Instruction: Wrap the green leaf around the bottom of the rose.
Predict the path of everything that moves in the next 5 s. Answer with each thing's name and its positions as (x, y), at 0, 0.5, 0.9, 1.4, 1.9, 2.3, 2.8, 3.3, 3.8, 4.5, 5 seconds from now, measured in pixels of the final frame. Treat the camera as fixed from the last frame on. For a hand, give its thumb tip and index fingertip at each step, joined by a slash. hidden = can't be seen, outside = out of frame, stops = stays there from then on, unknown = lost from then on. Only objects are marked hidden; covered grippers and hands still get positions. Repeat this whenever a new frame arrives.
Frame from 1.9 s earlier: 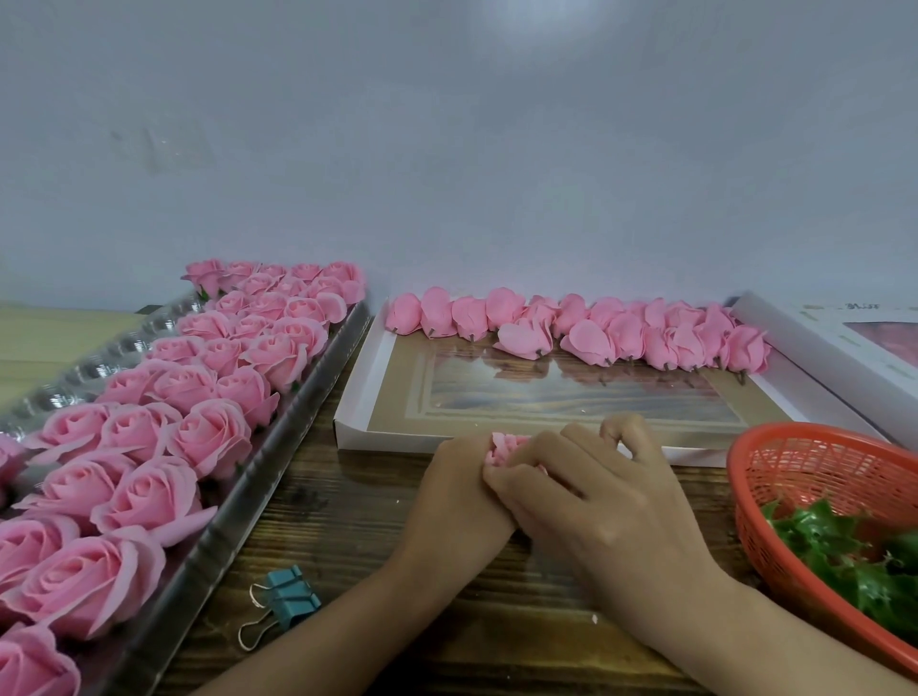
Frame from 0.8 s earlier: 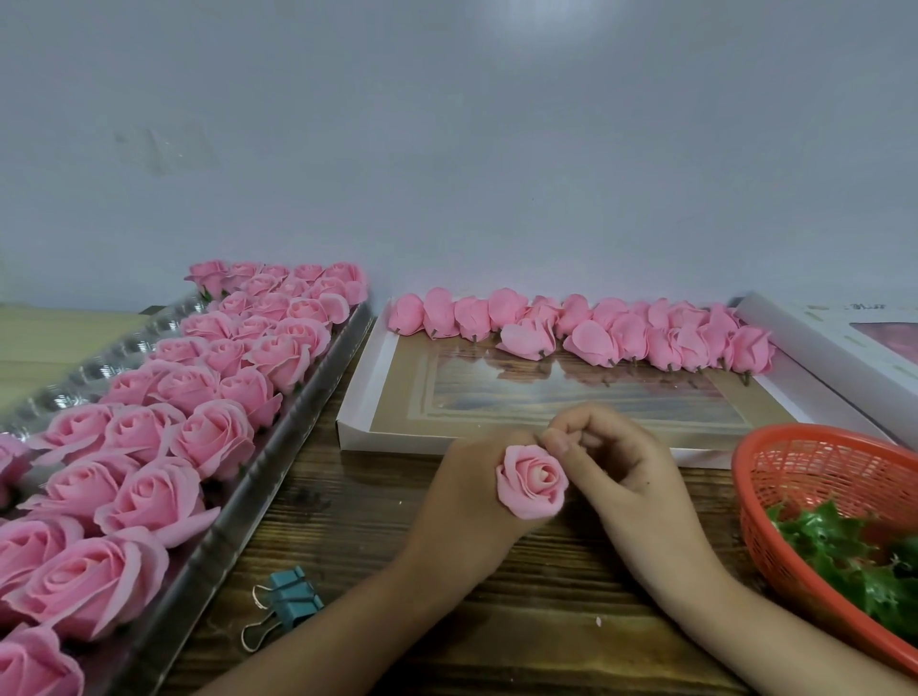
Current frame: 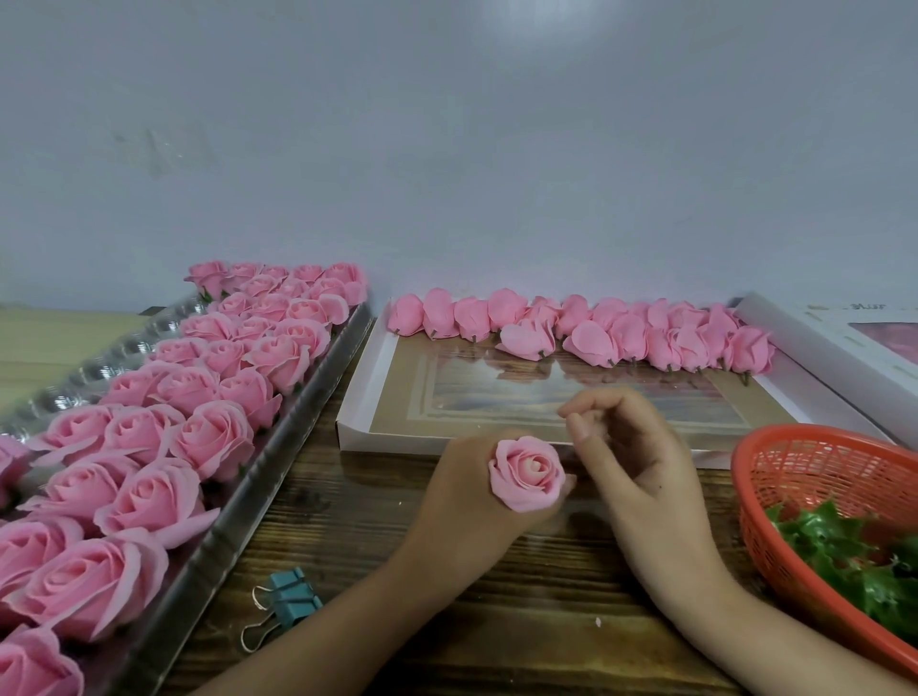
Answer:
pink rose with open petals: (526, 474) (522, 473) (523, 475) (524, 475) (519, 470) (508, 462) (495, 448) (497, 456) (509, 464) (532, 481) (526, 477)
left hand: (576, 480)/(564, 475) (562, 482)/(557, 478) (560, 480)/(556, 473) (560, 480)/(562, 466) (559, 480)/(555, 483) (529, 476)/(536, 450) (524, 473)/(518, 449) (511, 480)/(518, 449) (532, 473)/(550, 452) (542, 477)/(560, 499) (523, 486)/(541, 491)
right hand: (564, 424)/(564, 428) (544, 445)/(530, 445) (533, 451)/(532, 441) (539, 446)/(535, 436) (545, 434)/(551, 429) (522, 449)/(538, 512) (523, 466)/(520, 484) (507, 483)/(508, 508) (525, 466)/(535, 465) (510, 478)/(518, 479) (513, 473)/(512, 472)

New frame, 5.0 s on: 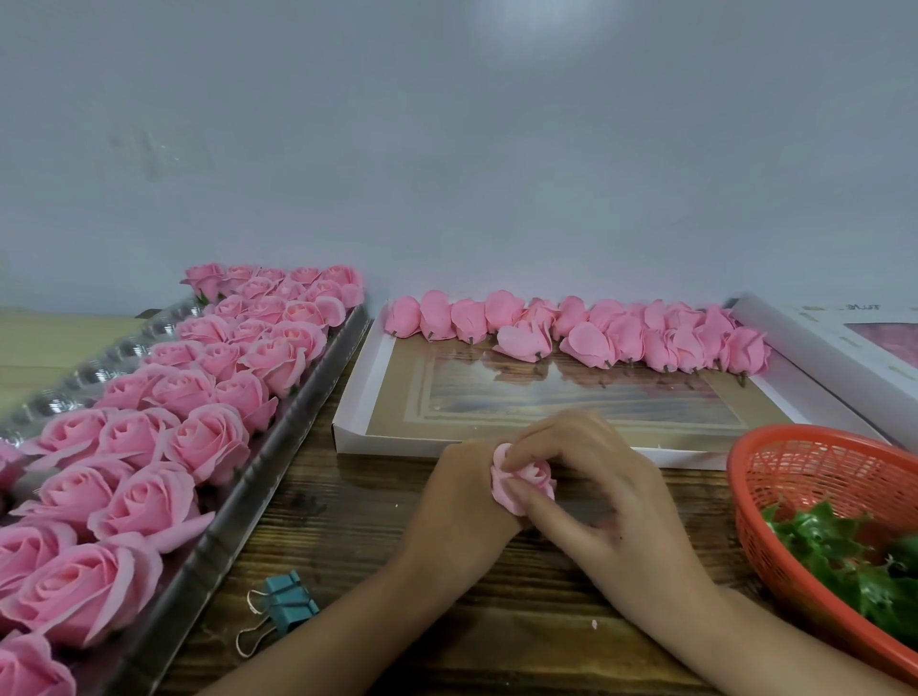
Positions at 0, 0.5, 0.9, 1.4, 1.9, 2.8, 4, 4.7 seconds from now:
pink rose with open petals: (522, 479) (521, 480) (523, 478) (509, 464) (502, 460) (508, 467) (539, 495) (168, 204)
left hand: (520, 488)/(538, 493) (541, 479)/(540, 504) (512, 492)/(538, 479) (545, 464)/(541, 475) (540, 467)/(545, 468) (544, 466)/(542, 462) (564, 481)/(560, 494) (210, 228)/(206, 206)
right hand: (508, 475)/(507, 475) (504, 476)/(498, 482) (492, 492)/(502, 473) (510, 467)/(504, 449) (531, 447)/(521, 431) (533, 454)/(522, 424) (540, 440)/(526, 428) (545, 440)/(528, 431)

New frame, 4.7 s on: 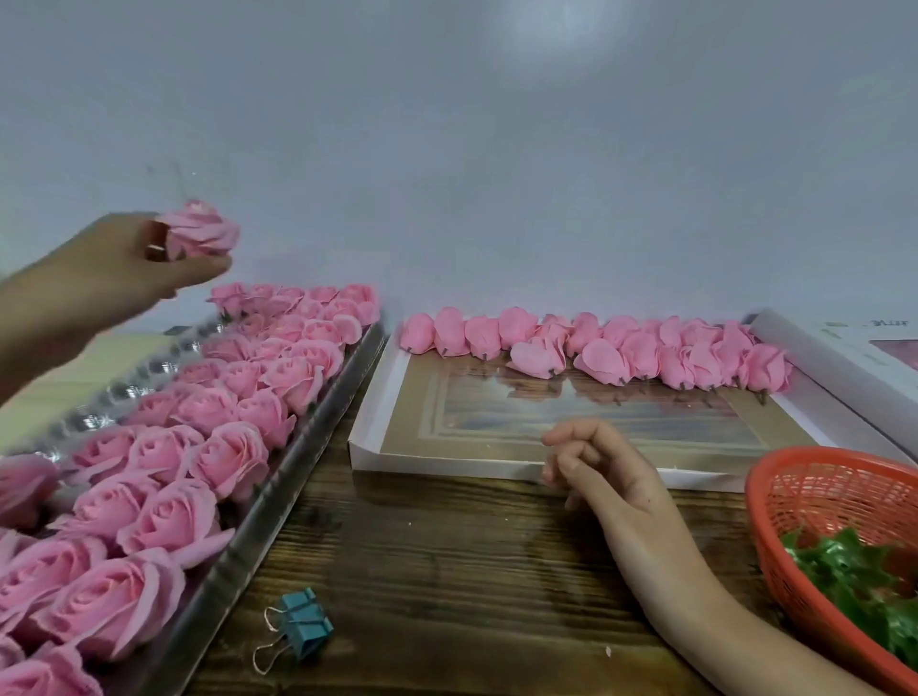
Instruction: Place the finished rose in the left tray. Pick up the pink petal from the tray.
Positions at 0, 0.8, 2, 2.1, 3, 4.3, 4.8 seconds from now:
pink rose with open petals: (198, 232) (235, 303) (241, 300) (233, 307) stops
left hand: (236, 253)/(232, 233) (234, 326)/(229, 307) (240, 313)/(239, 287) (243, 309)/(250, 275) (308, 314)/(346, 263) unknown
right hand: (557, 460)/(540, 451) (550, 465)/(537, 459) (544, 463)/(532, 466) stops

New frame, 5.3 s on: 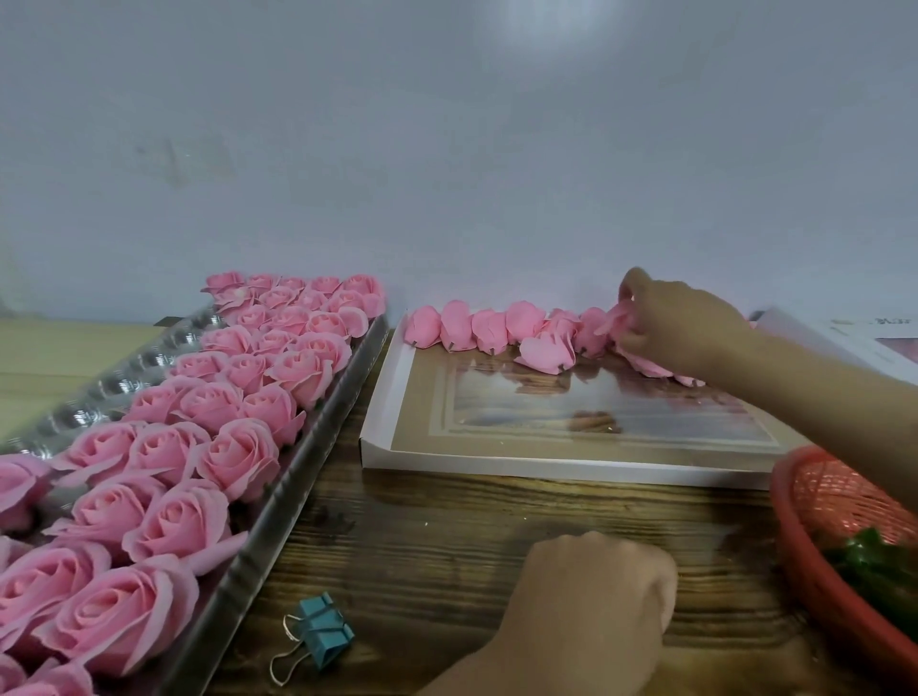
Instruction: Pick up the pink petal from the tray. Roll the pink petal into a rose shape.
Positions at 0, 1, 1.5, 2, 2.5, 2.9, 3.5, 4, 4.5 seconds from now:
pink rosebud: hidden (599, 443) (591, 448) (588, 455) (585, 461) (577, 453) (578, 443) (600, 471) (579, 495)

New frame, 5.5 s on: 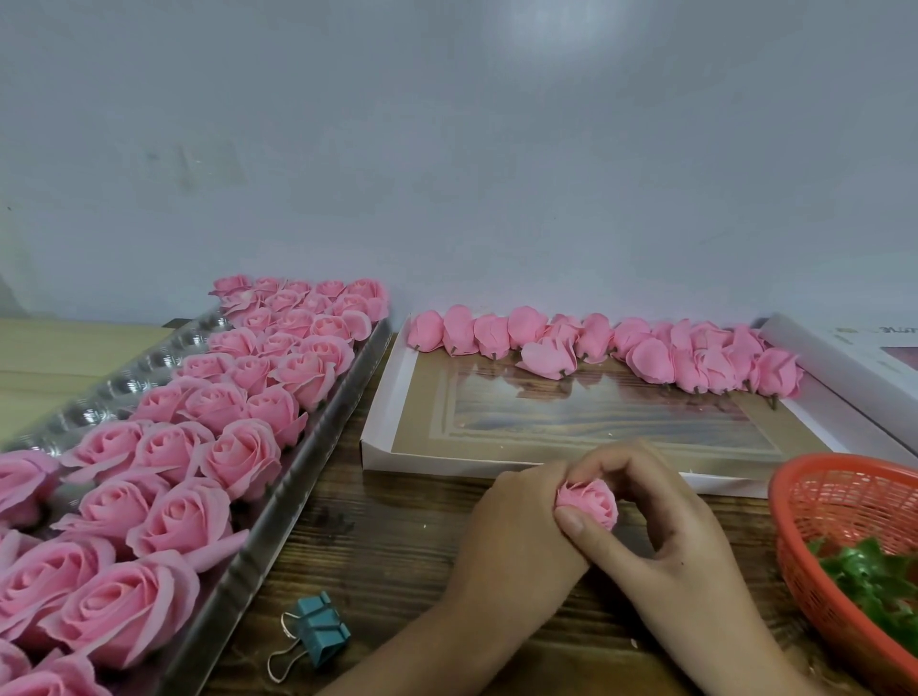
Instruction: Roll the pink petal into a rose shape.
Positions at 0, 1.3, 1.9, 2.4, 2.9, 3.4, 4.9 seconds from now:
left hand: (604, 512)/(600, 524) (614, 522)/(594, 540) (619, 521)/(597, 541) (599, 504)/(596, 537) (619, 535)/(586, 546) (604, 506)/(588, 535) (619, 502)/(592, 534)
right hand: (560, 513)/(568, 488) (566, 502)/(565, 502) (565, 502)/(569, 508) (557, 511)/(560, 491) (554, 512)/(565, 513) (565, 502)/(566, 501) (612, 500)/(589, 467)

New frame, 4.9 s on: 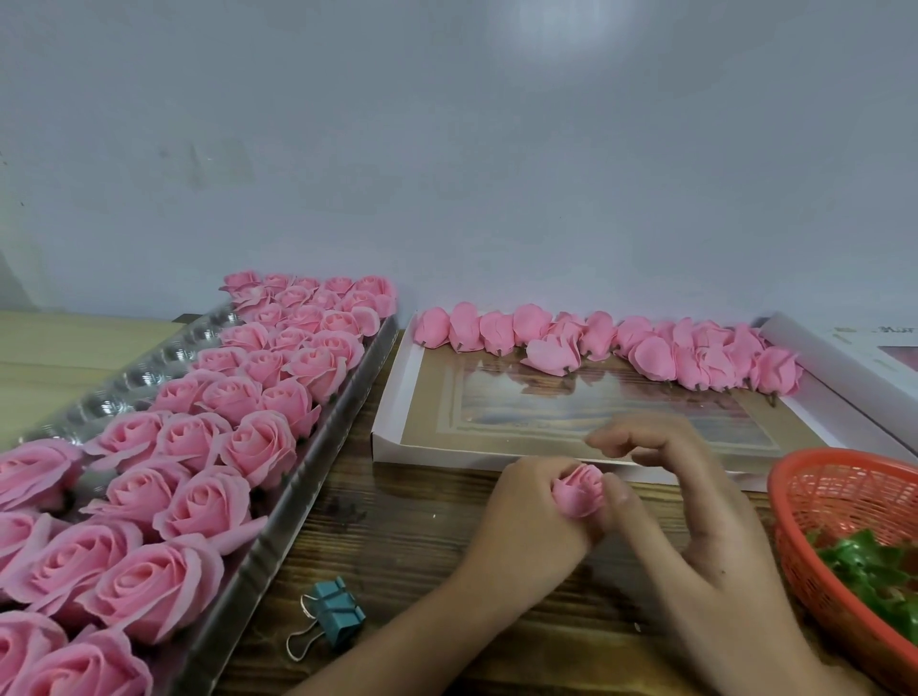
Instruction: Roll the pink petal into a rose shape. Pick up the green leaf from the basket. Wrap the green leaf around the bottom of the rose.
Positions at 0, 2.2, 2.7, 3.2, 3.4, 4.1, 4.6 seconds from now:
pink rosebud: (578, 491) (588, 496) (586, 492) (537, 456) (528, 454) (539, 465) (554, 486)
green leaf calyx: hidden hidden hidden (626, 517) (573, 504) (589, 505) hidden
left hand: (624, 493)/(598, 523) (628, 505)/(604, 529) (628, 500)/(603, 529) (580, 434)/(560, 471) (571, 425)/(554, 457) (584, 438)/(573, 464) (592, 447)/(605, 441)

